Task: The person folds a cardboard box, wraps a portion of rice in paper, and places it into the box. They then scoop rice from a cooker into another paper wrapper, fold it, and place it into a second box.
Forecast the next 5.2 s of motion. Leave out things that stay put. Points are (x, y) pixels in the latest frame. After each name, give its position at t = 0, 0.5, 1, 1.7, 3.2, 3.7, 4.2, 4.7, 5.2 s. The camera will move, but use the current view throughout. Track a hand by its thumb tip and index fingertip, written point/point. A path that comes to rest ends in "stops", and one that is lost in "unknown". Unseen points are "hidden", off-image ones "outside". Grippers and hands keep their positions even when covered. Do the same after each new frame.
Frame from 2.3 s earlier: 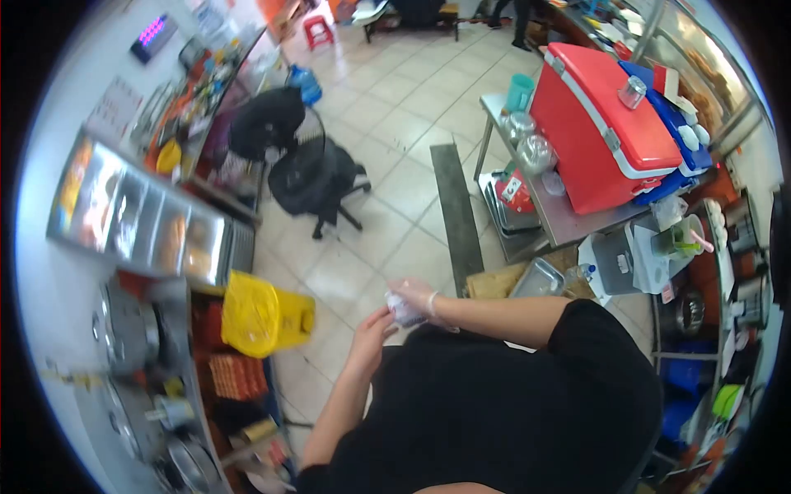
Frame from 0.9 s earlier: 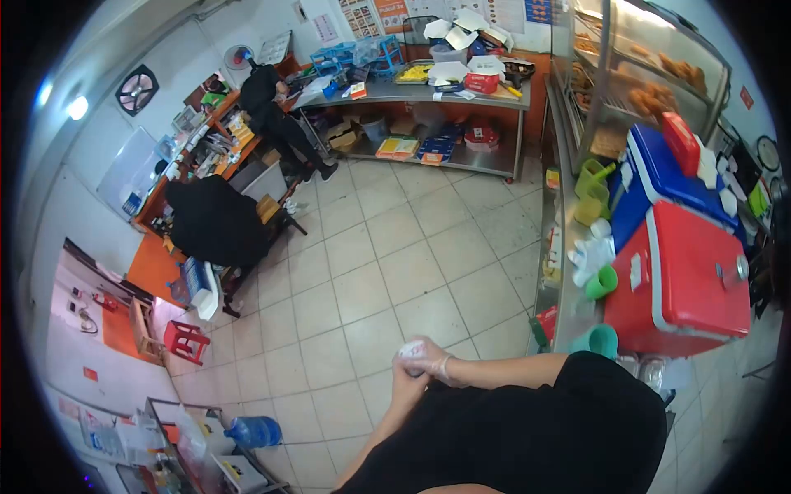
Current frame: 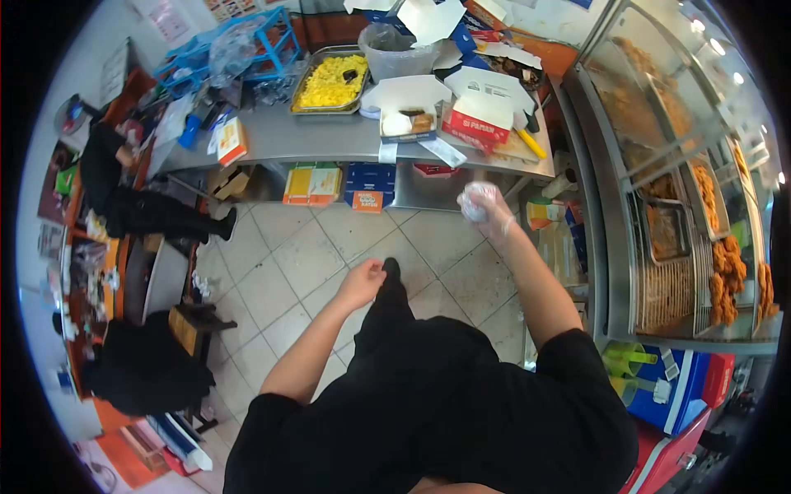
paper-wrapped rice portion: (475, 204) (413, 123) (359, 133) (435, 106) (364, 124) (353, 131) (344, 129) stops
red cardboard meal box: (482, 120) (482, 120) (482, 120) (482, 120) (369, 105) (355, 125) stops
blue meal box with rice and chicken: (408, 121) (389, 116) (312, 123) (301, 125) stops
white order receipt: (442, 151) (442, 151) (442, 151) (352, 159) (354, 143) (366, 159) (354, 153) (341, 156) (333, 152)
left hand: (386, 270)/(384, 263) (385, 166)/(392, 152) (311, 157)/(310, 146) (333, 168)/(346, 149) (336, 157)/(348, 145) (341, 159)/(354, 148) (330, 156)/(344, 147) (314, 160)/(332, 150) (314, 168)/(324, 166)
right hand: (470, 194)/(475, 186) (402, 120)/(409, 121) (354, 133)/(362, 129) (427, 113)/(439, 101) (358, 122)/(372, 115) (345, 125)/(363, 123) (341, 129)/(358, 125) (338, 133)/(349, 122) (419, 247)/(421, 249)

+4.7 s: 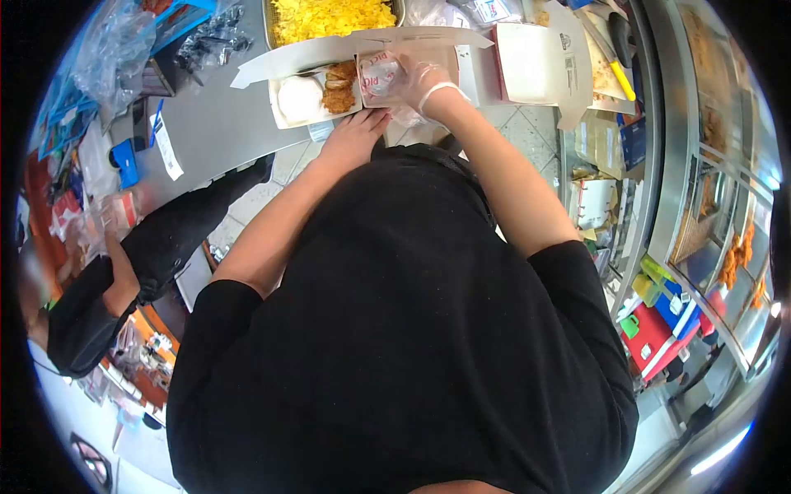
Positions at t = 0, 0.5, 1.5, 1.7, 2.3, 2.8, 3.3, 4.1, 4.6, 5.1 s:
white order receipt: (405, 120) (390, 115) (359, 94) (350, 102) (350, 102) (350, 102) (350, 102) (388, 247) (386, 228) (272, 124)
white order receipt: (320, 130) (320, 130) (320, 130) (320, 130) (320, 130) (320, 130) (320, 130) (320, 130) (320, 130) (264, 138)
left hand: (365, 137)/(387, 112) (372, 149)/(386, 141) (411, 130)/(405, 108) (376, 130)/(368, 118) (376, 185)/(376, 186) (338, 168)/(336, 167) (350, 129)/(339, 128) (374, 252)/(375, 248) (355, 216)/(350, 206) (308, 164)/(312, 143)
right hand: (395, 89)/(399, 60) (509, 196)/(509, 193) (556, 237)/(555, 234) (542, 246)/(540, 242) (519, 205)/(519, 201) (439, 235)/(445, 232) (387, 250)/(402, 245) (378, 261)/(395, 239) (405, 247)/(409, 244) (259, 133)/(269, 123)

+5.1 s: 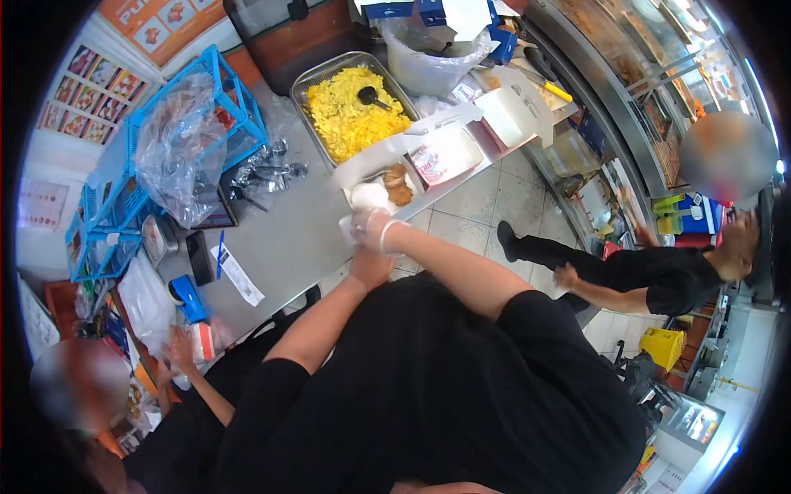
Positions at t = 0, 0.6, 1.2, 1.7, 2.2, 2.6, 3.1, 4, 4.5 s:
red cardboard meal box: (444, 154) (444, 154) (444, 156) (411, 195) (346, 205) (340, 207) (337, 209) hidden hidden
white order receipt: (352, 228) (343, 215) (349, 230) (322, 231) (329, 252) stops
white order receipt: (349, 242) (295, 267) (296, 274) stops
left hand: (395, 252)/(392, 234) (328, 264)/(322, 259) (355, 218)/(344, 218) (325, 249)/(323, 227) (325, 250)/(304, 229) (309, 259)/(301, 243) (312, 262)/(319, 244) (494, 184)/(489, 182) (481, 186)/(478, 187)
right hand: (353, 231)/(355, 224) (352, 215)/(347, 221) (472, 140)/(480, 128) (431, 184)/(429, 174) (368, 188)/(376, 177) (372, 187)/(376, 185) (376, 191)/(378, 197) (667, 168)/(674, 162) (705, 135)/(704, 130)

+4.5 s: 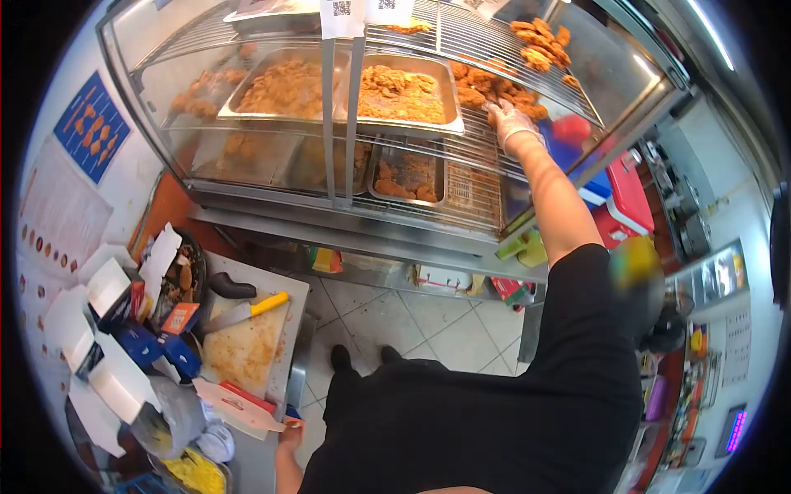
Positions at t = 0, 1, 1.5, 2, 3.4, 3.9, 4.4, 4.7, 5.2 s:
fried chicken piece: (497, 101) (311, 468) outside outside stops
black sauce spoon: hidden hidden hidden hidden hidden (156, 438) (187, 486) outside outside
left hand: (304, 423)/(305, 422) outside outside outside outside outside outside outside outside
right hand: (501, 113)/(494, 101) (300, 492)/(294, 481) outside (154, 418)/(152, 411) (171, 424)/(173, 418) (160, 438)/(167, 440) (190, 488)/(194, 488) outside outside

